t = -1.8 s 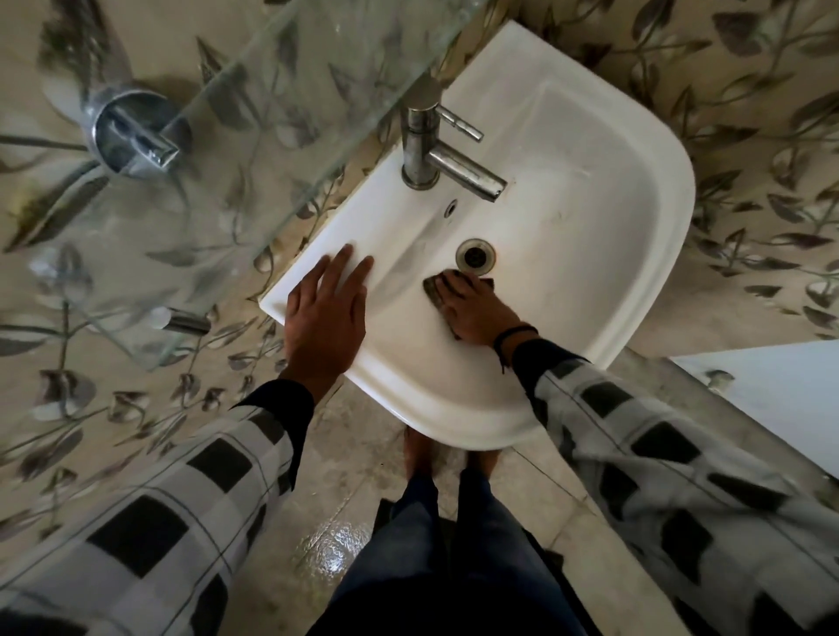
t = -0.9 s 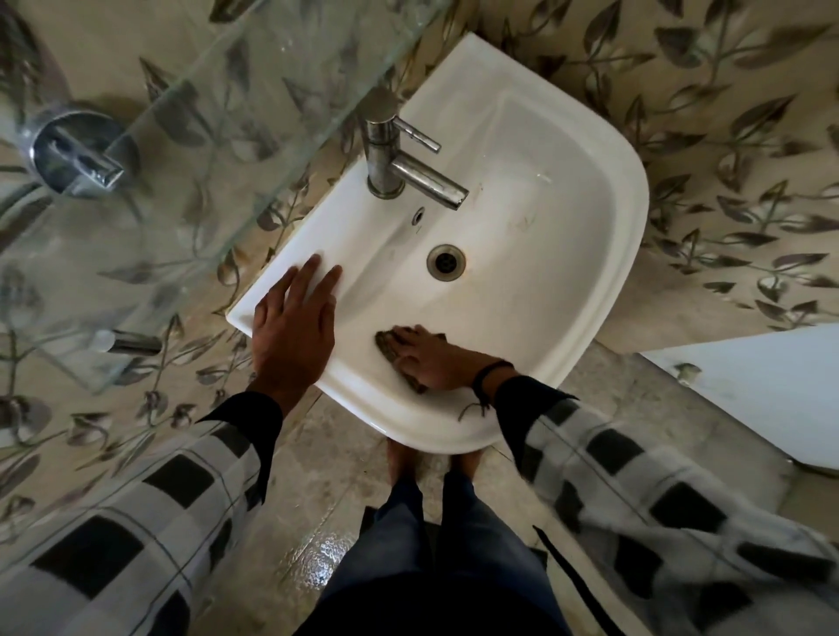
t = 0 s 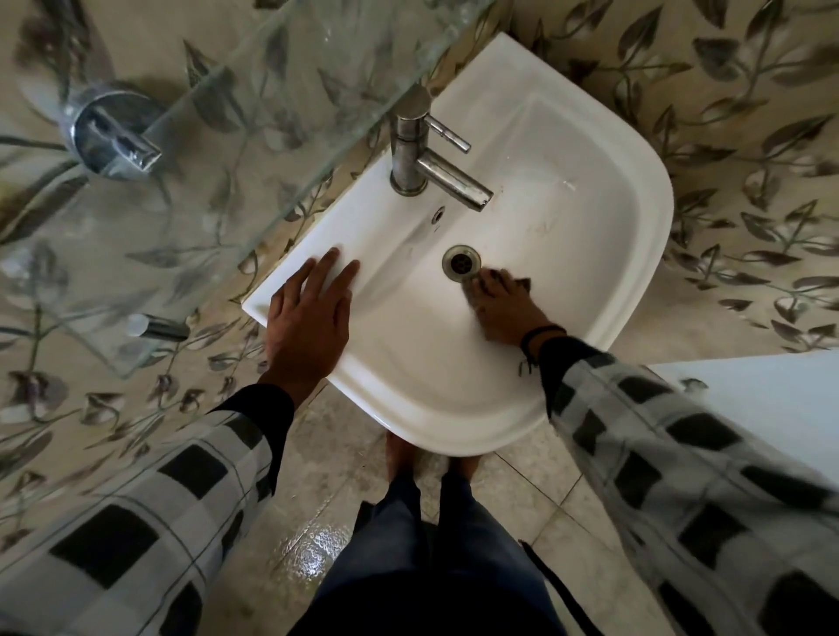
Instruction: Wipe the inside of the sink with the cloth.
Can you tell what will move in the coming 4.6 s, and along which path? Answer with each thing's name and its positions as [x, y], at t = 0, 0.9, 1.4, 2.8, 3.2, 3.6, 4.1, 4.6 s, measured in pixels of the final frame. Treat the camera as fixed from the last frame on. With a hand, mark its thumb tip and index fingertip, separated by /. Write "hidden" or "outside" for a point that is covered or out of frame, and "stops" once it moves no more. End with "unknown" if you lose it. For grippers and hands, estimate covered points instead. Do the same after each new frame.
dark striped cloth: [493, 291] [441, 305] [444, 281] [522, 259] [515, 294] [511, 345] [547, 286] [577, 257]
left hand: [340, 296]/[346, 262] [340, 296]/[346, 263] [341, 294]/[346, 262] [341, 297]/[346, 263] [343, 297]/[348, 263] [345, 293]/[348, 260] [345, 294]/[349, 262] [404, 273]/[392, 244]
right hand: [484, 311]/[478, 292] [433, 325]/[432, 307] [438, 307]/[434, 274] [510, 285]/[510, 260] [506, 322]/[495, 284] [511, 367]/[489, 334] [539, 319]/[528, 290] [577, 309]/[575, 304]

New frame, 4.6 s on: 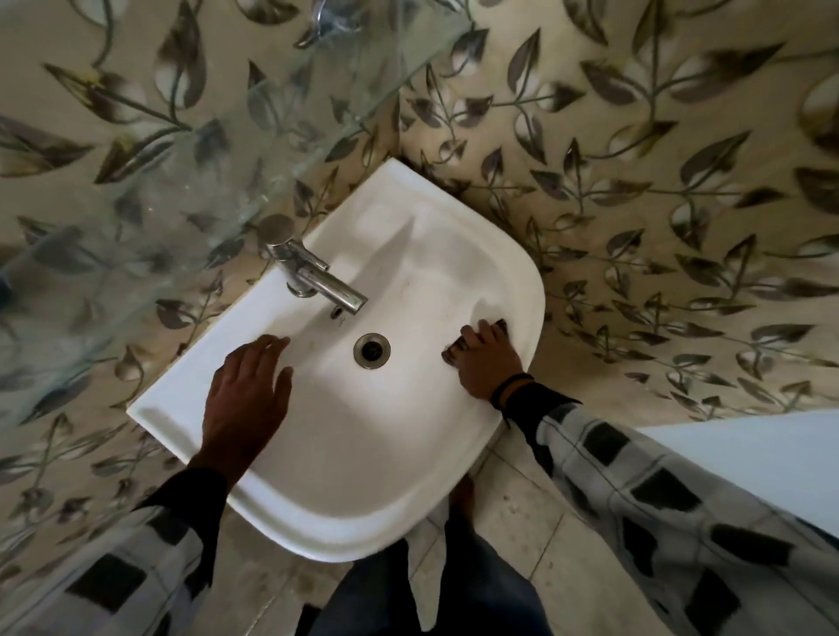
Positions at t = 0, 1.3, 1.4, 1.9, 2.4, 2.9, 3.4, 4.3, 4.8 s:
dark striped cloth: [473, 342] [455, 343] [460, 321] [453, 285] [429, 248] [430, 235] [411, 266] [425, 233] [397, 340]
left hand: [285, 372]/[279, 344] [333, 364]/[326, 318] [331, 366]/[325, 318] [330, 357]/[320, 312] [329, 365]/[318, 315] [330, 365]/[319, 315] stops
right hand: [475, 392]/[476, 386] [461, 362]/[440, 346] [479, 375]/[470, 352] [483, 329]/[469, 317] [455, 279]/[437, 267] [447, 262]/[430, 242] [427, 291]/[416, 281] [447, 258]/[430, 246] [428, 368]/[402, 353]

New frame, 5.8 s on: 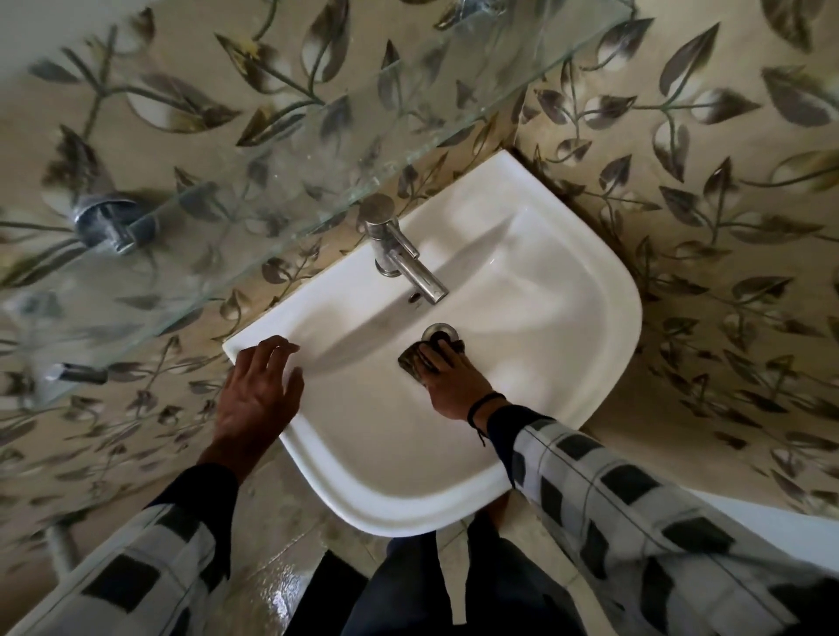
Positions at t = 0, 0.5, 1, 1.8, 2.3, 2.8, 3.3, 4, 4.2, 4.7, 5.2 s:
dark striped cloth: [427, 355] [436, 331] [334, 381] [335, 377] [332, 368] [336, 353] [391, 310] [372, 322] [428, 290] [417, 300] [453, 274]
left hand: [294, 370]/[289, 352] [288, 388]/[285, 366] [284, 386]/[286, 364] [261, 385]/[286, 364] [283, 384]/[297, 348] [265, 376]/[299, 348] [271, 370]/[299, 349] [267, 365]/[298, 348] [267, 365]/[297, 348] [324, 340]/[355, 312] [333, 335]/[367, 310]
right hand: [438, 396]/[421, 368] [422, 364]/[424, 323] [328, 405]/[326, 377] [325, 388]/[345, 362] [332, 345]/[350, 340] [347, 332]/[357, 337] [381, 320]/[412, 301] [367, 322]/[394, 302] [425, 293]/[439, 284] [424, 296]/[433, 294] [451, 264]/[466, 259]

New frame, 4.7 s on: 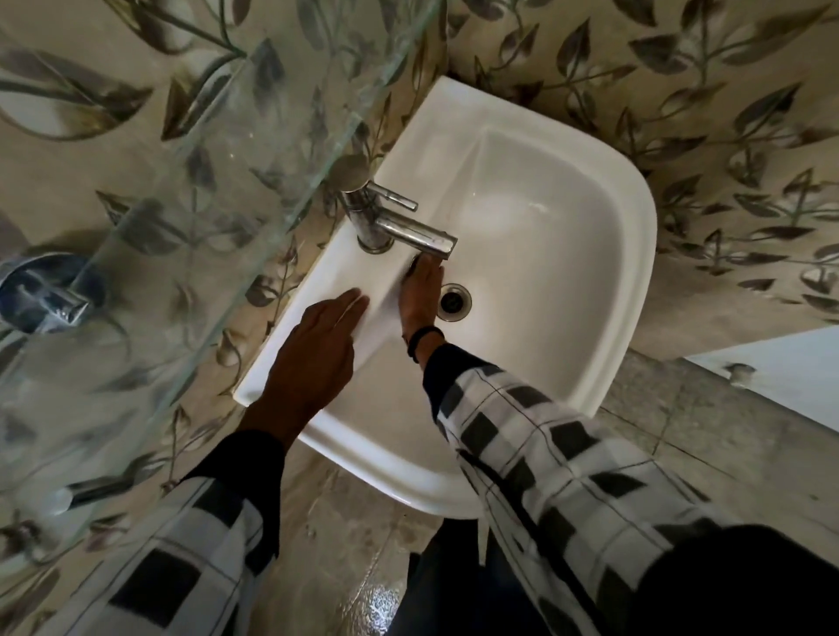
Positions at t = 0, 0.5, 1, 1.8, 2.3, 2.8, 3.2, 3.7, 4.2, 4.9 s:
dark striped cloth: [414, 269] [442, 226] [452, 203] [416, 288] [375, 367] [451, 284] [448, 305] [509, 338] [455, 323] [490, 304]
left hand: [341, 345]/[361, 303] [350, 335]/[371, 296] stops
right hand: [422, 261]/[426, 257] [438, 215]/[447, 207] [445, 208]/[464, 186] [420, 264]/[424, 254] [361, 380]/[377, 359] [443, 307]/[439, 275] [454, 344]/[437, 318] [476, 357]/[473, 339] [448, 351]/[432, 321] [473, 334]/[477, 288]

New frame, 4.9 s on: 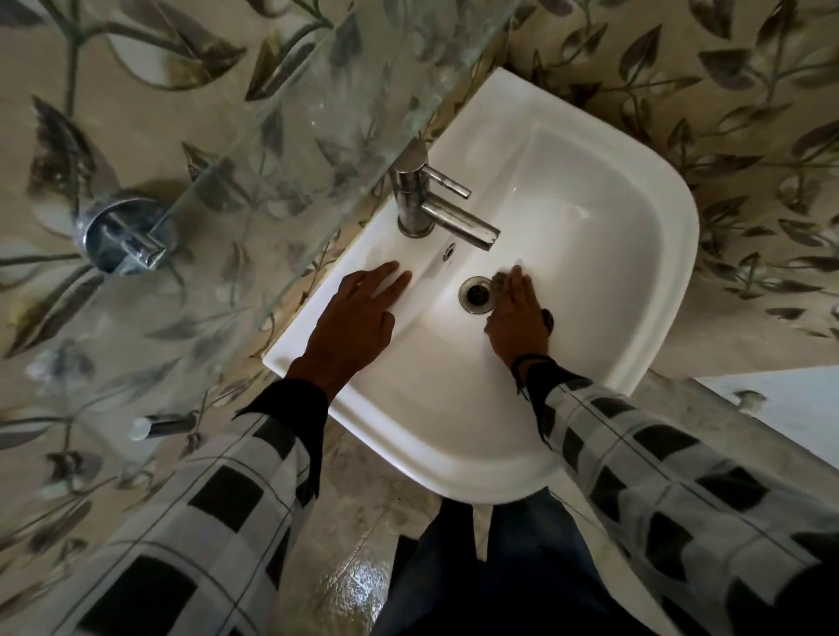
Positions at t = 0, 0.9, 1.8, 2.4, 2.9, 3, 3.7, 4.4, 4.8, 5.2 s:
dark striped cloth: [516, 302] [527, 270] [467, 426] [645, 279] [633, 161] [613, 148] [469, 160] [442, 247] [404, 259] [327, 340]
left hand: [382, 311]/[402, 277] [383, 311]/[405, 276] [383, 311]/[402, 280] [383, 313]/[402, 281] [381, 316]/[404, 278] [382, 318]/[406, 278] [382, 318]/[408, 274] [345, 311]/[362, 279] [309, 346]/[320, 318] [294, 338]/[293, 305]
right hand: [496, 330]/[505, 284] [509, 294]/[508, 256] [432, 434]/[434, 410] [624, 299]/[625, 269] [618, 204]/[625, 165] [609, 214]/[604, 159] [444, 182]/[435, 159] [438, 255]/[430, 242] [397, 275]/[376, 238] [338, 370]/[316, 339]

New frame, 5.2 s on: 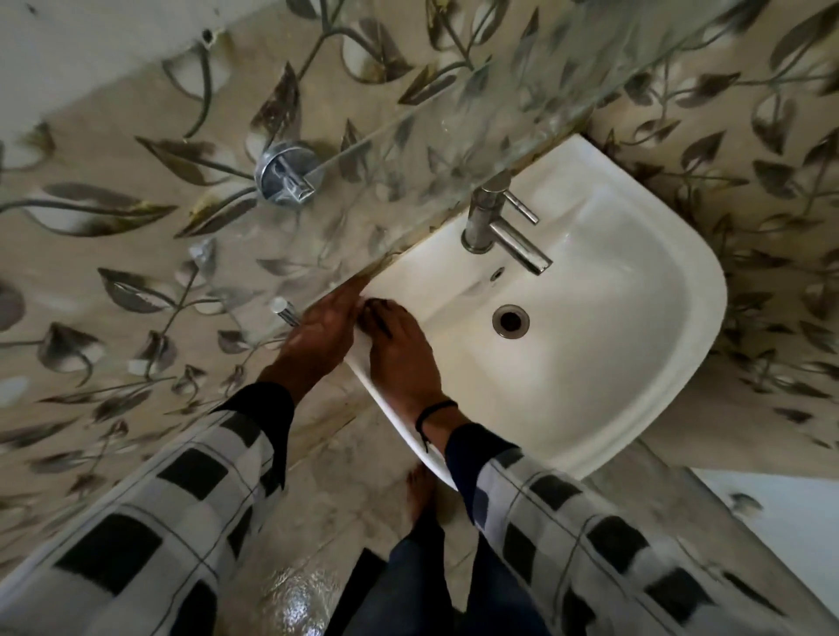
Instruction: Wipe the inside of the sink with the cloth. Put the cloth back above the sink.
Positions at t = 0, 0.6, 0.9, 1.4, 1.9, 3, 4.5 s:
dark striped cloth: [376, 317] [412, 419] [431, 416] [437, 364] [410, 391] [425, 406] [400, 241]
left hand: [353, 305]/[358, 279] [367, 326]/[373, 305] [373, 338]/[373, 315] [420, 384]/[415, 325] [408, 372]/[414, 364] [399, 414]/[395, 358] [324, 249]/[291, 164]
right hand: [378, 346]/[367, 315] [411, 442]/[406, 409] [429, 417]/[423, 409] [459, 342]/[448, 338] [406, 397]/[450, 325] [468, 388]/[456, 381] [427, 201]/[450, 161]

